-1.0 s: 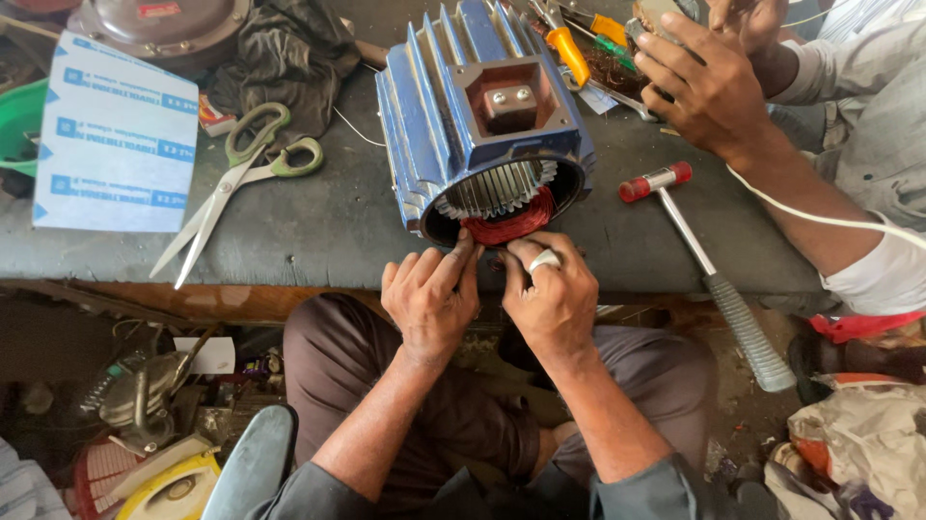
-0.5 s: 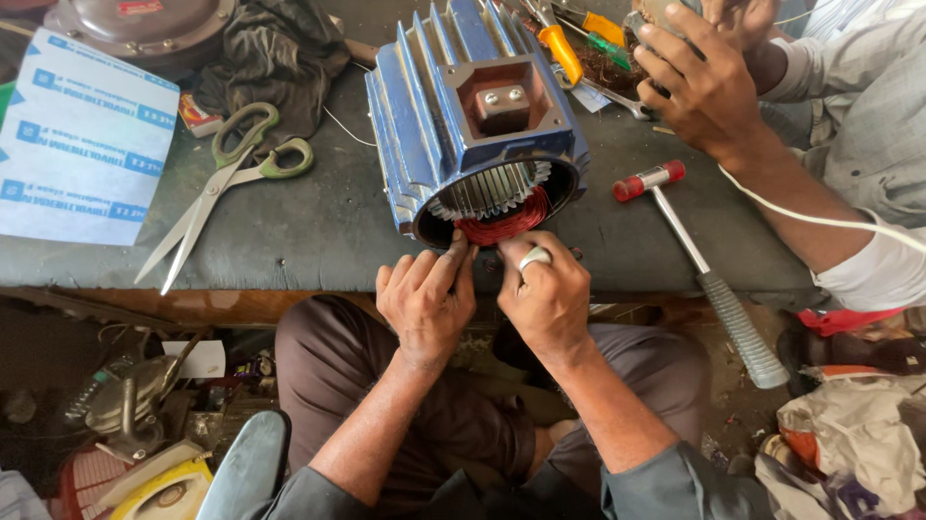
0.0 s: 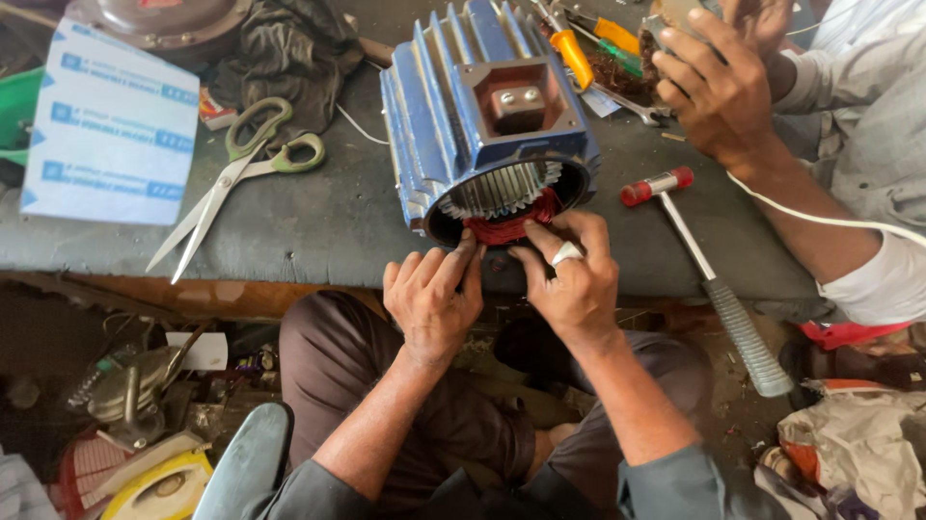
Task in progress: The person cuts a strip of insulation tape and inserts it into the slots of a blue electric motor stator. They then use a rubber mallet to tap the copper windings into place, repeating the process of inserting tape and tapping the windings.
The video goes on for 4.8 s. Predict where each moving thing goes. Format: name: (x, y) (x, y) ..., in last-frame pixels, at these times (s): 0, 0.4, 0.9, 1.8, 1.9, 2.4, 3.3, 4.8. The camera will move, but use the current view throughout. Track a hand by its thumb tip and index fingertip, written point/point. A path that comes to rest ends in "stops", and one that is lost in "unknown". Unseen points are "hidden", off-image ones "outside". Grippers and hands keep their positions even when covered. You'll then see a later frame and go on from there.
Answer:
blue electric motor stator: (489, 127) (489, 127) (489, 127) (489, 127) (497, 136) (495, 138) (480, 152) (472, 141)
left hand: (476, 244)/(469, 235) (476, 244)/(467, 232) (473, 246)/(466, 234) (585, 24)/outside (600, 54)/(551, 25) (581, 38)/(551, 18) (416, 72)/(430, 82) (426, 39)/(441, 50)
right hand: (515, 248)/(526, 223) (520, 243)/(524, 237) (525, 231)/(516, 229) (643, 249)/(648, 238) (644, 249)/(648, 238) (561, 245)/(631, 182) (531, 199)/(566, 179) (543, 207)/(579, 179)

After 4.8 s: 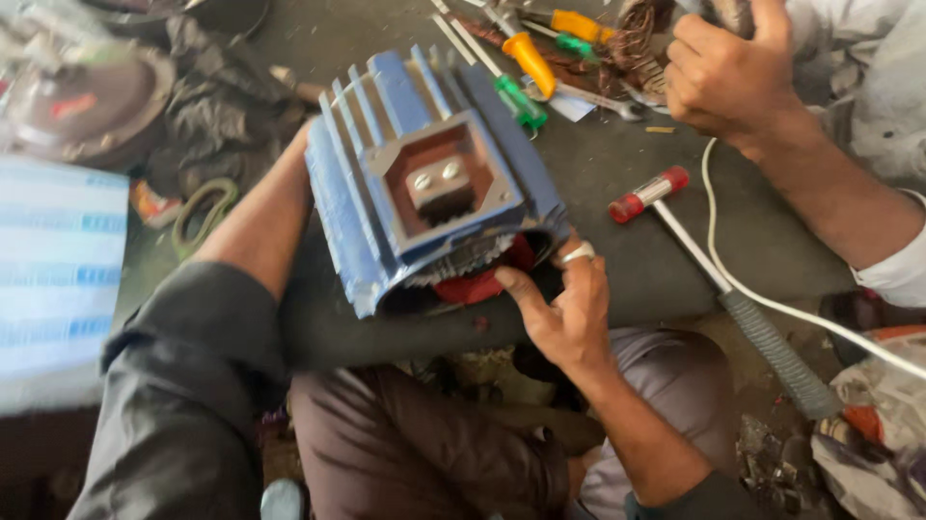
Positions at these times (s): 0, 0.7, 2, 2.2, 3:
blue electric motor stator: (431, 185) (445, 191) (450, 189) (446, 189) (486, 212)
left hand: (361, 85)/(381, 90) (495, 90)/(460, 73) (491, 95)/(452, 66) (489, 96)/(452, 67) (586, 127)/(568, 105)
right hand: (505, 272)/(542, 228) (479, 353)/(490, 310) (444, 361)/(478, 289) (444, 358)/(486, 283) (517, 398)/(531, 381)

